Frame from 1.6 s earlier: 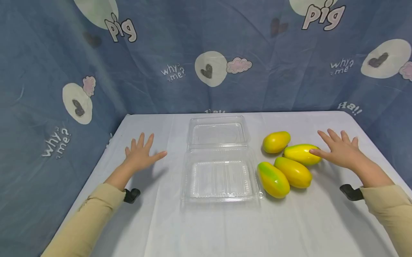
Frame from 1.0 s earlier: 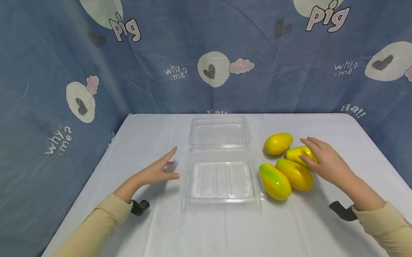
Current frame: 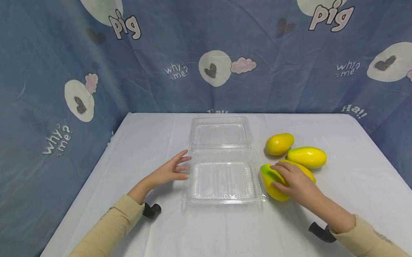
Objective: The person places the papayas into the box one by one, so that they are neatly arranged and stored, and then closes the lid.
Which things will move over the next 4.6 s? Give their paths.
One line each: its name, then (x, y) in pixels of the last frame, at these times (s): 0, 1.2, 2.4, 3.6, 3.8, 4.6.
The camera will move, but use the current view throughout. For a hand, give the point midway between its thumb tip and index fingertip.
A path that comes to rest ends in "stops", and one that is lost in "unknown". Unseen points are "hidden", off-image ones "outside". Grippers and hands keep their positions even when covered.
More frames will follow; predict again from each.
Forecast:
yellow papaya with green stripe: (275, 183) (280, 189) (276, 174) (246, 155) (242, 153) (222, 152)
right hand: (264, 175) (274, 188) (272, 174) (244, 155) (239, 152) (218, 150)

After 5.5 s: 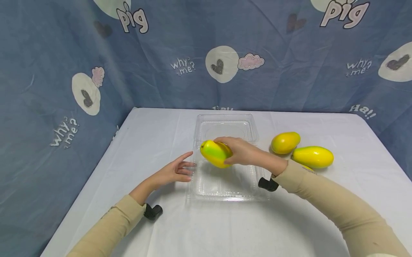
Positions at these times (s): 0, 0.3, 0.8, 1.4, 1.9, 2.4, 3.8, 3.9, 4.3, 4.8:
yellow papaya with green stripe: (216, 154) (213, 156) (210, 159) stops
right hand: (213, 152) (209, 154) (206, 157) (206, 158) (206, 159) (205, 158) (213, 151) (216, 149) (233, 142) (259, 150)

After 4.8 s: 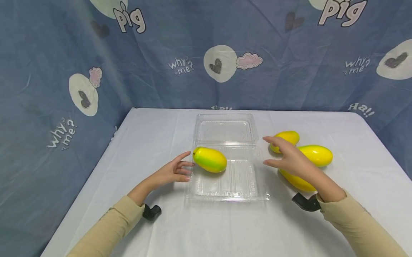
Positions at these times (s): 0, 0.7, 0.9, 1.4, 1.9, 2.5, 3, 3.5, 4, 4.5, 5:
yellow papaya with green tip: (297, 178) (297, 178) (300, 175) (302, 175) (305, 180) (303, 174) (293, 165) (283, 157) (269, 152) (256, 150) (247, 151)
right hand: (257, 149) (283, 162) (286, 164) (291, 168) (294, 175) (293, 169) (286, 162) (277, 154) (263, 148) (251, 147) (242, 149)

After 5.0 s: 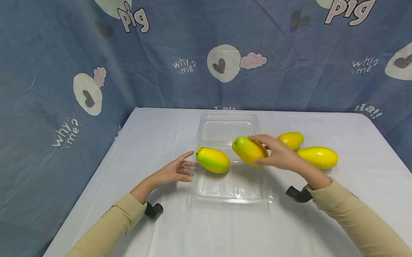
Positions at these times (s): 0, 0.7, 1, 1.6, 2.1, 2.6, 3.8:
yellow papaya with green tip: (250, 152) (245, 156) (244, 159) stops
right hand: (245, 150) (239, 154) (239, 157) (238, 160) (239, 160) (246, 156) (292, 151)

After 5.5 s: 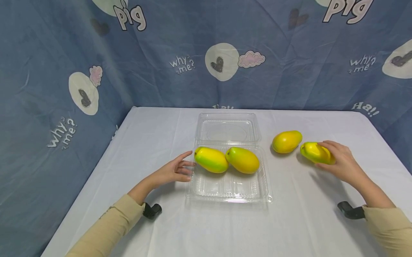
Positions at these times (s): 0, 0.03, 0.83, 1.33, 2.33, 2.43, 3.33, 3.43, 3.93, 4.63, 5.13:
bright yellow papaya: (318, 153) (318, 153) (321, 150) (323, 150) (304, 149) (300, 149) (258, 158) (254, 159) (234, 167) (217, 175) (211, 179)
right hand: (310, 155) (311, 154) (315, 150) (316, 149) (296, 147) (292, 147) (253, 156) (249, 158) (228, 167) (212, 174) (205, 178)

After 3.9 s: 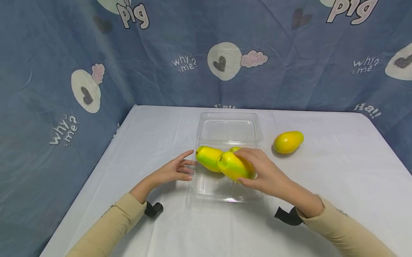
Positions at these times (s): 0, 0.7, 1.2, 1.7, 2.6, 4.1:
bright yellow papaya: (236, 167) (219, 175) (213, 179) (210, 181) stops
right hand: (230, 166) (213, 173) (207, 178) (202, 180) (206, 181) (275, 142)

